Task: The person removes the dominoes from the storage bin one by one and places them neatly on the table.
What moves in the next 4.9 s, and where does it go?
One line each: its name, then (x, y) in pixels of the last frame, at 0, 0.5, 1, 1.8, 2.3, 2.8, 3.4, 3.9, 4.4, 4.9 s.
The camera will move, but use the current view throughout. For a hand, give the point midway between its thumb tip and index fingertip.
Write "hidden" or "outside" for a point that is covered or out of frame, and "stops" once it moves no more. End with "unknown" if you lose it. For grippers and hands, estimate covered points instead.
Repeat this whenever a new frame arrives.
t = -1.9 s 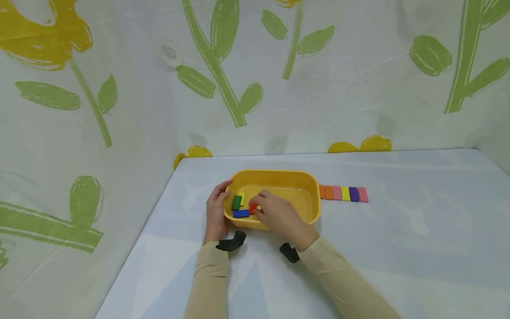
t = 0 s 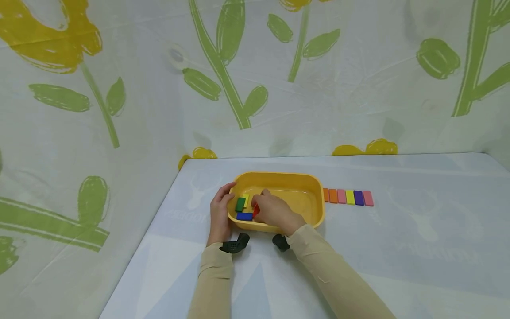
red domino: (256, 210) (255, 200) (259, 198) (280, 192) (308, 190) (332, 180) (362, 172) (374, 178) (381, 188) (383, 195)
right hand: (252, 215) (250, 202) (255, 199) (276, 195) (302, 192) (330, 181) (359, 174) (370, 179) (376, 189) (377, 196)

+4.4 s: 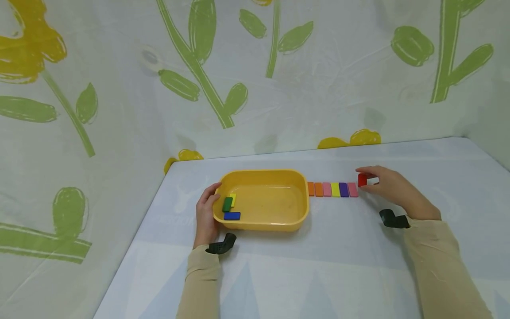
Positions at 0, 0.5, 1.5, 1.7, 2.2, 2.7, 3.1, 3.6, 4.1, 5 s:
right hand: (358, 180) (360, 188) (359, 188) (359, 188) (362, 184) (352, 172) (331, 172) (295, 189) (273, 215) (234, 215)

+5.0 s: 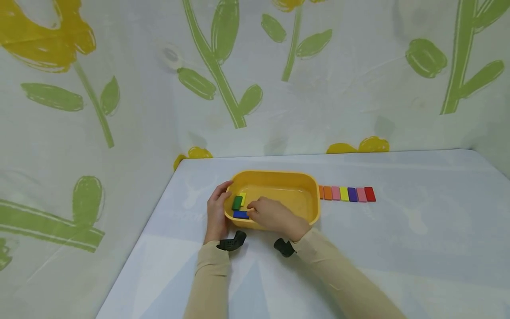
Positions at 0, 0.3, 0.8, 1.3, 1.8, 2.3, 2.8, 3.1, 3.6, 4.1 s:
white domino: hidden hidden hidden hidden hidden hidden hidden (246, 198) (259, 197) (280, 194)
right hand: (246, 213) (237, 216) (234, 219) (233, 218) (235, 220) (239, 215) (238, 206) (241, 200) (255, 196) (277, 192)

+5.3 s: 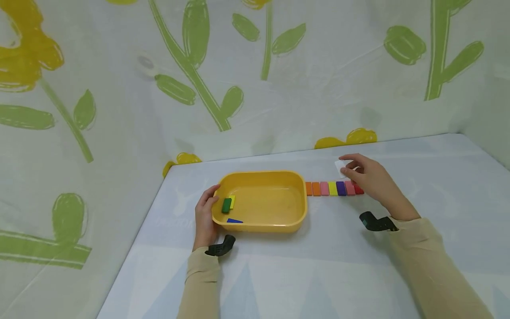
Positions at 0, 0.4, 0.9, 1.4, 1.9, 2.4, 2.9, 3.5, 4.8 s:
white domino: (341, 168) (355, 170) (367, 176) (368, 183) stops
right hand: (340, 165) (354, 165) (366, 172) (368, 181) (368, 183) (367, 184) (368, 181) (357, 166) (264, 181)

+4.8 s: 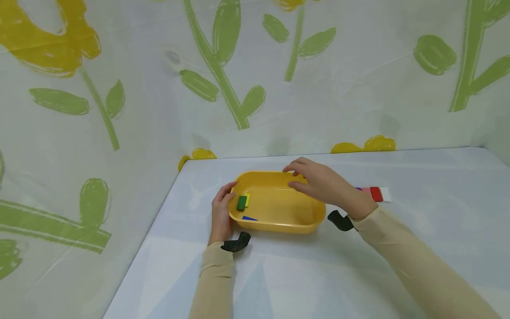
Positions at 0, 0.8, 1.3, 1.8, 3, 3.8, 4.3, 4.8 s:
green domino: (241, 203) (241, 203) (241, 203) (242, 201) (264, 188) (302, 183) (322, 183) (360, 170)
right hand: (286, 181) (249, 198) (240, 206) (242, 203) (263, 193) (301, 187) (320, 188) (358, 173)

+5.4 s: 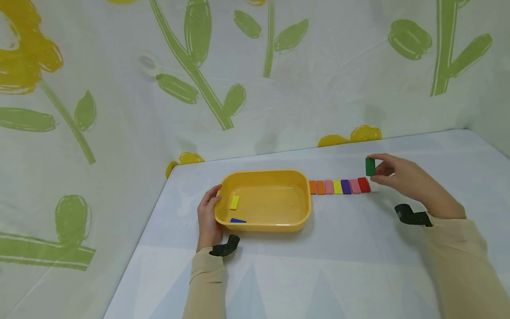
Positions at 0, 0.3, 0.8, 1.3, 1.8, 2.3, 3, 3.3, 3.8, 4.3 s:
green domino: (371, 167) (377, 173) (387, 182) (382, 183) stops
right hand: (370, 169) (376, 175) (386, 185) (382, 186) (382, 186) (380, 171) (339, 169) (315, 173) (279, 201) (248, 211)

